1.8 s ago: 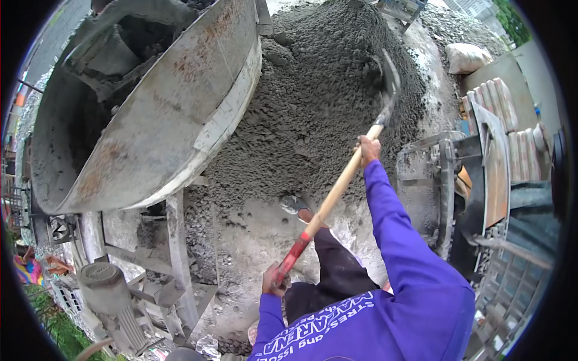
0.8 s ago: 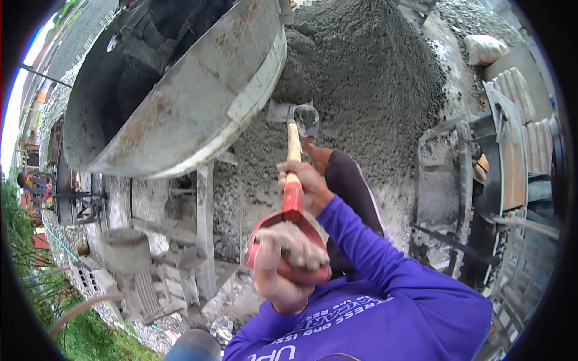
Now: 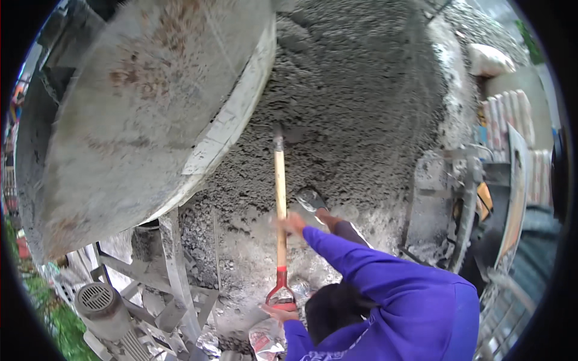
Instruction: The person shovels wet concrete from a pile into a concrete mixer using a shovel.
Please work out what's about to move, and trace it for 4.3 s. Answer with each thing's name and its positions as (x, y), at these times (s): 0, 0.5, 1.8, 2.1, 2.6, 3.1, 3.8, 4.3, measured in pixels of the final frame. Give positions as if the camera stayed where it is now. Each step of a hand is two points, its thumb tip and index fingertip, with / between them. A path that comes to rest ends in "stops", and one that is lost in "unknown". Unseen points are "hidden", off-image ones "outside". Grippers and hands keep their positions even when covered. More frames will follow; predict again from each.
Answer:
shovel with wooden shaft and red D-grip: (281, 199) (295, 214) (300, 338) (267, 321) (253, 247) (274, 229) (293, 252) (369, 199)
left hand: (262, 302)/(270, 297) (272, 341)/(278, 335) outside outside (243, 335)/(259, 339) (275, 319)/(284, 311) outside/(306, 358) (283, 329)/(294, 326)
right hand: (271, 217)/(278, 218) (282, 171)/(284, 173) (304, 292)/(305, 289) (257, 287)/(258, 286) (247, 238)/(250, 241) (271, 246)/(281, 244) (276, 222)/(279, 222) (367, 149)/(368, 152)

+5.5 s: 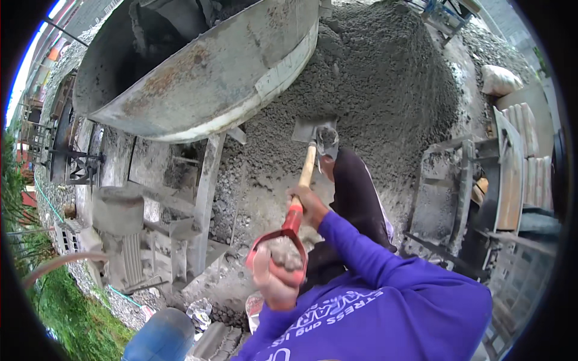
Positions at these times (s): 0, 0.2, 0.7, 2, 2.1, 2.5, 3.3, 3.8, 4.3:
shovel with wooden shaft and red D-grip: (306, 176) (306, 140) (309, 169) (375, 127) (391, 98) (329, 237) (283, 185) (286, 186) (300, 189)
left hand: (268, 237)/(279, 246) (276, 178)/(287, 187) (275, 246)/(281, 248) (311, 227)/(314, 238) (318, 170)/(332, 168) (239, 308)/(256, 304) (255, 249)/(268, 253) (263, 253)/(276, 253) (285, 272)/(294, 272)
right hand: (292, 186)/(294, 187) (298, 148)/(298, 149) (301, 193)/(306, 200) (377, 96)/(377, 99) (393, 75)/(393, 78) (337, 201)/(337, 203) (279, 199)/(280, 201) (284, 196)/(287, 197) (290, 158)/(291, 159)

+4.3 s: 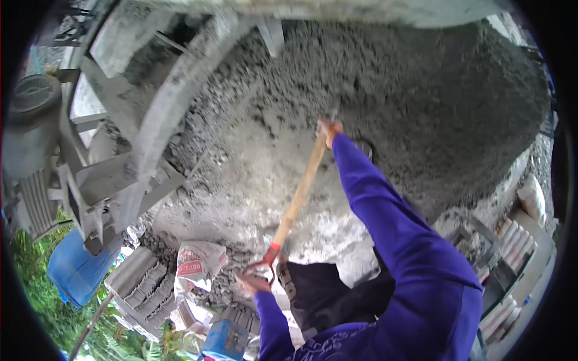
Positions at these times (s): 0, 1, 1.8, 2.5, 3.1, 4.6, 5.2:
shovel with wooden shaft and red D-grip: (310, 171) hidden (316, 289) (337, 191) (327, 177) (252, 314) (290, 271)
right hand: (318, 116)/(319, 118) (541, 155)/(538, 157) (294, 256)/(292, 258) (315, 183)/(312, 190) (344, 137)/(344, 140) (259, 278)/(259, 279) (270, 277)/(266, 281)

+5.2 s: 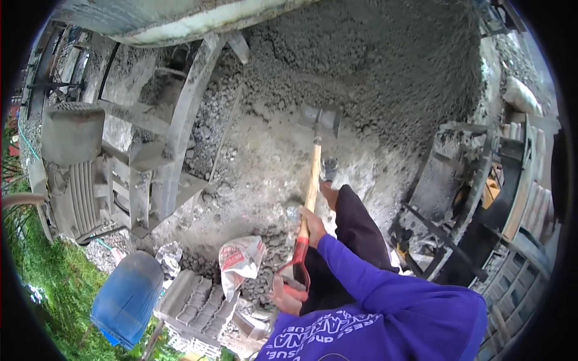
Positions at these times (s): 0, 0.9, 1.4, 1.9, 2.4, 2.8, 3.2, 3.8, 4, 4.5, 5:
shovel with wooden shaft and red D-grip: (312, 188) (304, 151) (333, 157) (413, 131) (356, 201) (273, 253) (268, 189) (259, 159) (276, 141) (279, 162) (371, 131)
left hand: (275, 276)/(286, 276) (252, 234)/(261, 233) (258, 298)/(279, 286) (300, 207)/(312, 213) (251, 281)/(264, 279) (240, 341)/(253, 336) (236, 277)/(243, 270) (227, 233)/(237, 234) (230, 231)/(239, 231) (214, 270)/(228, 269) (247, 196)/(259, 206)
right hand: (300, 206)/(299, 214) (307, 117)/(308, 125) (326, 134)/(328, 136) (424, 104)/(428, 110) (375, 155)/(373, 159) (265, 231)/(268, 235) (260, 203)/(262, 210) (250, 169)/(255, 175) (266, 122)/(268, 127) (285, 131)/(286, 133) (400, 104)/(403, 108)

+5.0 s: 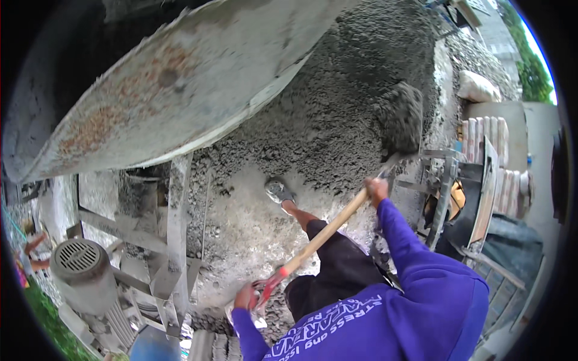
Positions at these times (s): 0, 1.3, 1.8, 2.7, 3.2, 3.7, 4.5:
shovel with wooden shaft and red D-grip: (348, 211) (343, 343) (365, 305) (328, 269) (323, 258) (314, 268) (358, 280)
left hand: (254, 274)/(264, 279) (363, 357)/(357, 354) (329, 265)/(328, 267) (315, 250)/(311, 252) (311, 234)/(301, 237) (293, 242)/(289, 246) (348, 263)/(336, 259)
right hand: (372, 178)/(375, 181) (352, 312)/(343, 305) (396, 328)/(405, 319) (404, 305)/(403, 305) (389, 300)/(384, 302) (381, 298)/(380, 300) (382, 338)/(376, 341)

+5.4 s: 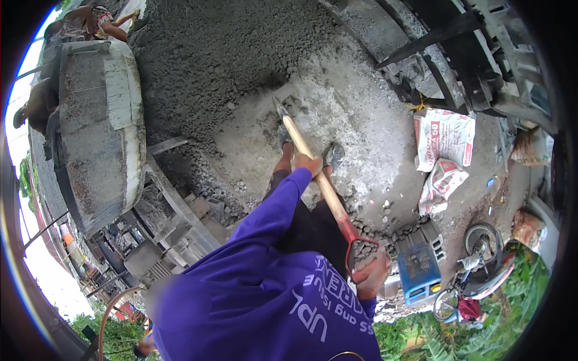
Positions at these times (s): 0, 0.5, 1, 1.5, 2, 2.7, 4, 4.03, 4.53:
shovel with wooden shaft and red D-grip: (312, 165) (314, 162) (337, 107) (317, 115) (325, 107) (282, 165) (286, 197) (288, 205) (307, 285)
left hand: (315, 155)/(300, 154) (317, 150)/(303, 149) (343, 108)/(330, 98) (325, 131)/(312, 118) (331, 112)/(321, 104) (298, 161)/(284, 153) (307, 198)/(297, 187) (308, 206)/(298, 195) (333, 261)/(327, 268)
right hand: (382, 246)/(370, 258) (377, 245)/(363, 258) (370, 211)/(361, 214) (339, 234)/(331, 225) (332, 213)/(322, 215) (309, 272)/(294, 273) (288, 297)/(280, 296) (289, 306)/(282, 305) (297, 355)/(301, 354)

